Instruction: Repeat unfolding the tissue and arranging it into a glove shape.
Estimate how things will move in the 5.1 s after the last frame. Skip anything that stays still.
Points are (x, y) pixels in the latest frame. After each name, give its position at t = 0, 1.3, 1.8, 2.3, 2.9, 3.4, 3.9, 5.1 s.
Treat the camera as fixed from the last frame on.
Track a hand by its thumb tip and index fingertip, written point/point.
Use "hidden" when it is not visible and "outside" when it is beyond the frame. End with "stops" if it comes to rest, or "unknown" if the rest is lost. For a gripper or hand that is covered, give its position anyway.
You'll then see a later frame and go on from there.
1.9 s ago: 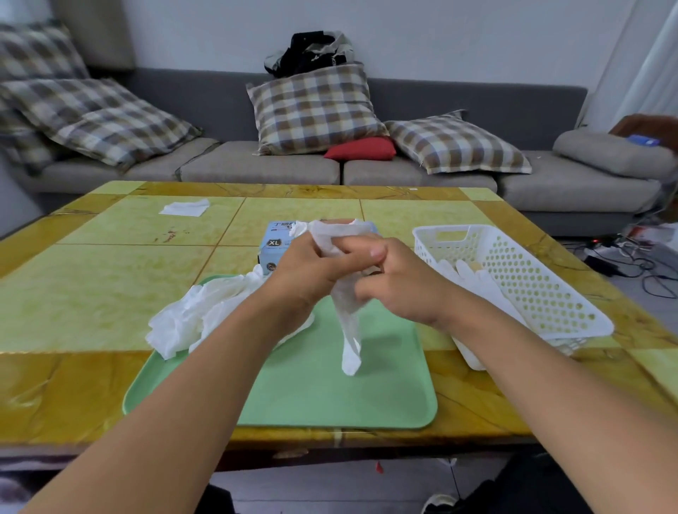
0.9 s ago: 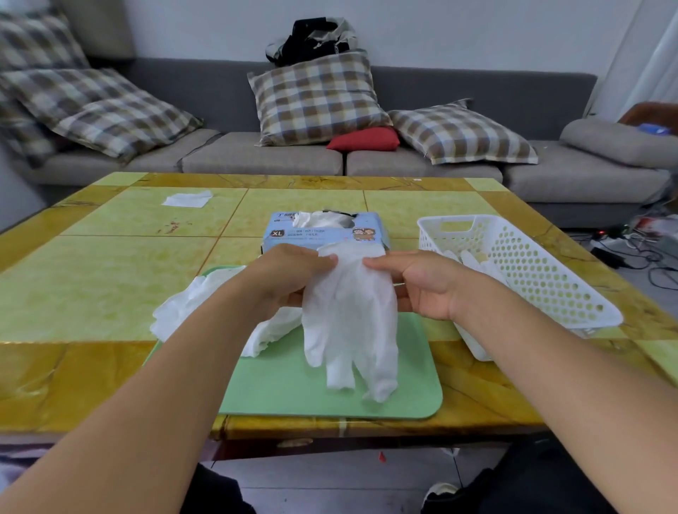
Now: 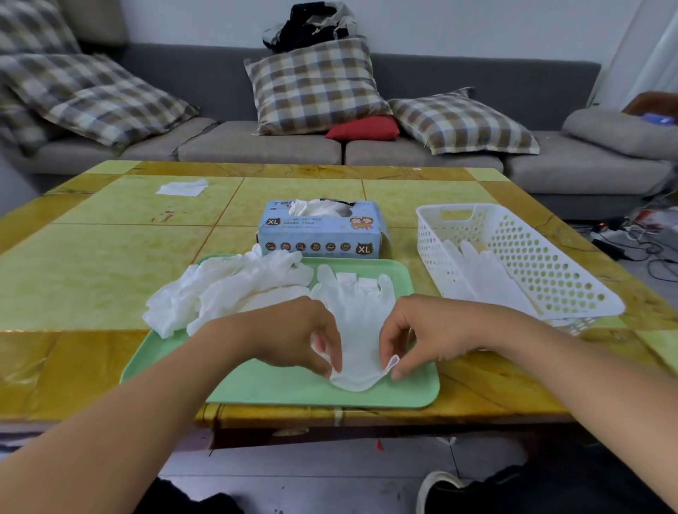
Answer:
white disposable glove: (356, 323) (355, 349) stops
white disposable glove: hidden (250, 301) (243, 306) (319, 236) (349, 261) (359, 253) (334, 247) (358, 213)
left hand: (332, 373)/(340, 366) (242, 268)/(244, 248) (245, 275)/(263, 277) (274, 318)/(263, 262) (277, 292)/(245, 238) (276, 283)/(219, 247) (319, 204)/(339, 217) (339, 197)/(351, 186)
right hand: (390, 378)/(385, 370) (281, 299)/(281, 285) (270, 308)/(267, 312) (345, 225)/(323, 227) (360, 228)/(350, 239) (383, 218)/(374, 215) (366, 226)/(360, 193) (377, 224)/(371, 211)

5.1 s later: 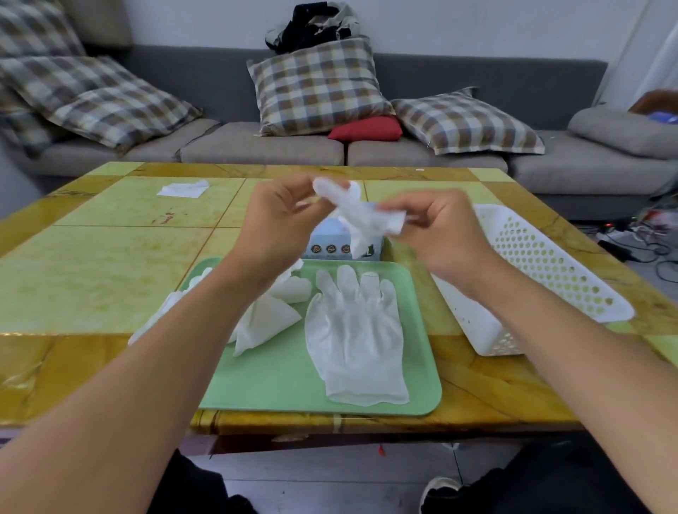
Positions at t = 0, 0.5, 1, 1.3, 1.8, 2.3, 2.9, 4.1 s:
white disposable glove: (358, 215) (355, 303) (356, 338) (359, 339) (357, 339) (358, 334) (358, 334) (359, 328)
left hand: (338, 199)/(351, 187) (335, 335)/(342, 331) (333, 336)/(334, 328) (326, 301)/(314, 294) (312, 298)/(311, 297) (309, 304)/(303, 307) (315, 325)/(311, 287) (333, 348)/(329, 287)
right hand: (378, 226)/(371, 213) (377, 330)/(366, 327) (404, 332)/(380, 345) (332, 279)/(358, 289) (330, 279)/(338, 280) (351, 269)/(363, 273) (370, 280)/(386, 276) (367, 279)/(366, 257)

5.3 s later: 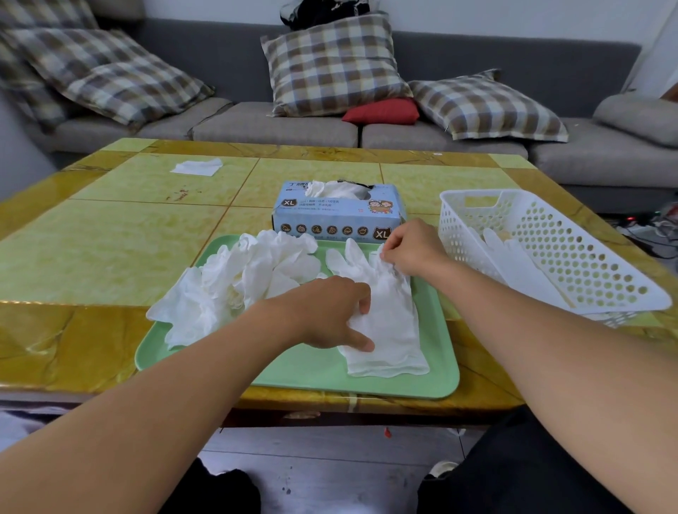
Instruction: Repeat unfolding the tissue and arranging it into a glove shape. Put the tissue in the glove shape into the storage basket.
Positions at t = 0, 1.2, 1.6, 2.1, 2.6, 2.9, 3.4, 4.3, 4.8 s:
white disposable glove: (389, 371) (389, 371) (389, 371) (380, 326) (394, 284) (412, 278) (654, 134) (541, 261) (552, 292)
white disposable glove: (381, 309) (377, 310) (376, 307) (378, 311) (390, 276) (408, 272) (643, 130) (538, 260) (553, 286)
left hand: (373, 347)/(363, 312) (362, 361)/(349, 347) (360, 334)/(350, 345) (372, 383)/(354, 351) (395, 245)/(402, 246) (412, 188)/(411, 190) (631, 21)/(641, 37) (523, 289)/(507, 283) (528, 292)/(518, 296)
right hand: (384, 256)/(384, 257) (409, 362)/(396, 350) (409, 348)/(404, 347) (408, 374)/(402, 356) (437, 244)/(407, 254) (428, 210)/(410, 200) outside/(659, 36) (556, 303)/(556, 297) (541, 259)/(533, 258)

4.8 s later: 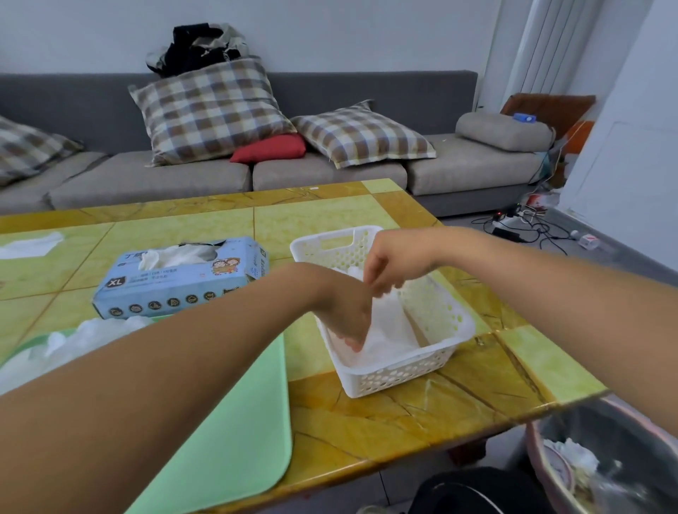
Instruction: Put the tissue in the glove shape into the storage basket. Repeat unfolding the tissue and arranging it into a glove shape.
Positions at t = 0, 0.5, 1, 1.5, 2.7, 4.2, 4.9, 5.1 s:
white disposable glove: (383, 329) (364, 332) (361, 324) hidden hidden hidden hidden hidden
white disposable glove: (383, 323) (364, 327) (335, 314) stops
white disposable glove: hidden hidden hidden outside (81, 321) (18, 392) outside outside
left hand: (360, 335)/(358, 338) (358, 345)/(351, 311) (263, 275)/(269, 264) (36, 389)/(44, 353) (80, 400)/(61, 344) (93, 264)/(87, 268) (100, 284)/(157, 294) (100, 292)/(142, 295)
right hand: (372, 297)/(366, 297) (374, 359)/(340, 300) (296, 280)/(292, 249) (33, 374)/(36, 332) (205, 280)/(189, 289) (173, 278)/(177, 241) (152, 306)/(159, 301) (161, 305)/(159, 306)

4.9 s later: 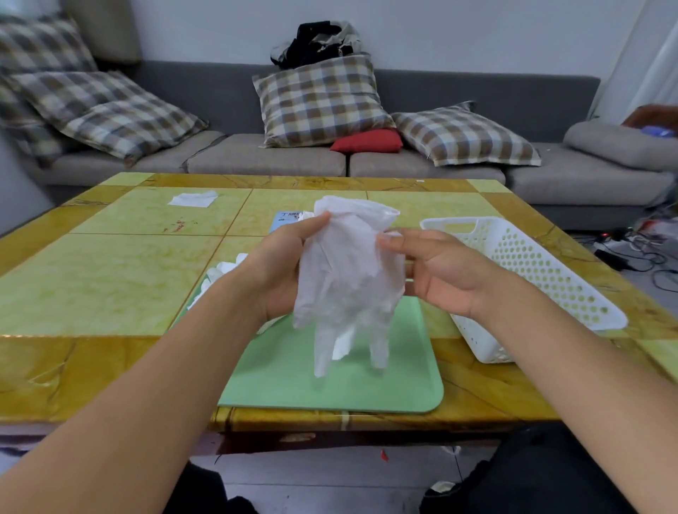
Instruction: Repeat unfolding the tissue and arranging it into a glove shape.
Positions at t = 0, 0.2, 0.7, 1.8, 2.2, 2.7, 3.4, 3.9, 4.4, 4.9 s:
white disposable glove: (347, 278) (353, 284) (347, 253) (351, 339) (348, 359) stops
white disposable glove: hidden hidden hidden hidden (263, 288) (261, 296) (342, 266) (338, 273) (326, 271) (362, 287)
left hand: (332, 220)/(358, 237) (326, 227)/(345, 236) (333, 205)/(340, 204) (347, 367)/(332, 314) (260, 298)/(251, 246) (246, 326)/(252, 287) (314, 314)/(300, 221) (337, 227)/(338, 238) (341, 261)/(353, 257) (355, 237)/(356, 230)
right hand: (377, 241)/(366, 242) (382, 241)/(367, 244) (372, 203)/(368, 206) (351, 346)/(352, 294) (290, 277)/(286, 261) (284, 290)/(282, 291) (344, 250)/(333, 243) (359, 274)/(345, 265) (342, 219)/(350, 222) (344, 234)/(349, 231)

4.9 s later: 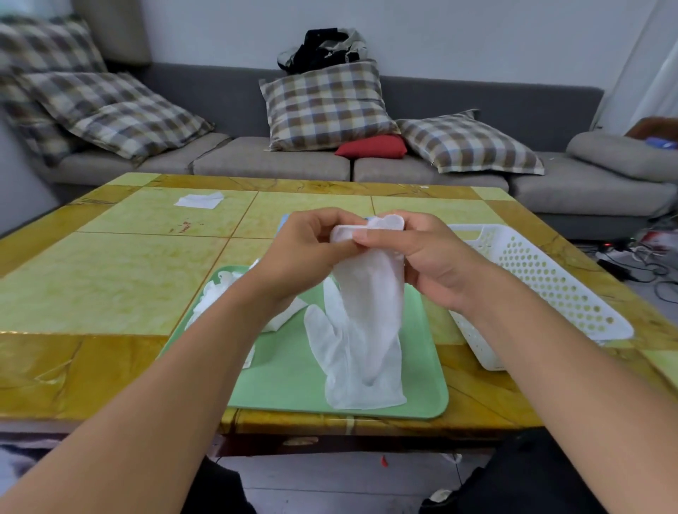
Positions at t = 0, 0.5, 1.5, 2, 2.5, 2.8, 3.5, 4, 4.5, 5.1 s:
white disposable glove: (371, 291) (356, 278) (372, 197) (351, 314) (359, 341) (360, 341) (358, 341) (363, 343) stops
left hand: (365, 241)/(366, 235) (342, 231)/(355, 241) (356, 185)/(355, 185) (331, 350)/(338, 343) (332, 362)/(337, 359) (339, 329)/(320, 295) (333, 311)/(337, 280) (336, 318)/(336, 284) (336, 315)/(338, 302) (341, 320)/(343, 310)
right hand: (354, 239)/(358, 235) (380, 230)/(366, 235) (395, 184)/(388, 176) (377, 343)/(368, 344) (372, 341)/(379, 348) (376, 300)/(393, 307) (360, 294)/(377, 301) (379, 289)/(395, 288) (362, 282)/(365, 279) (349, 283)/(359, 285)

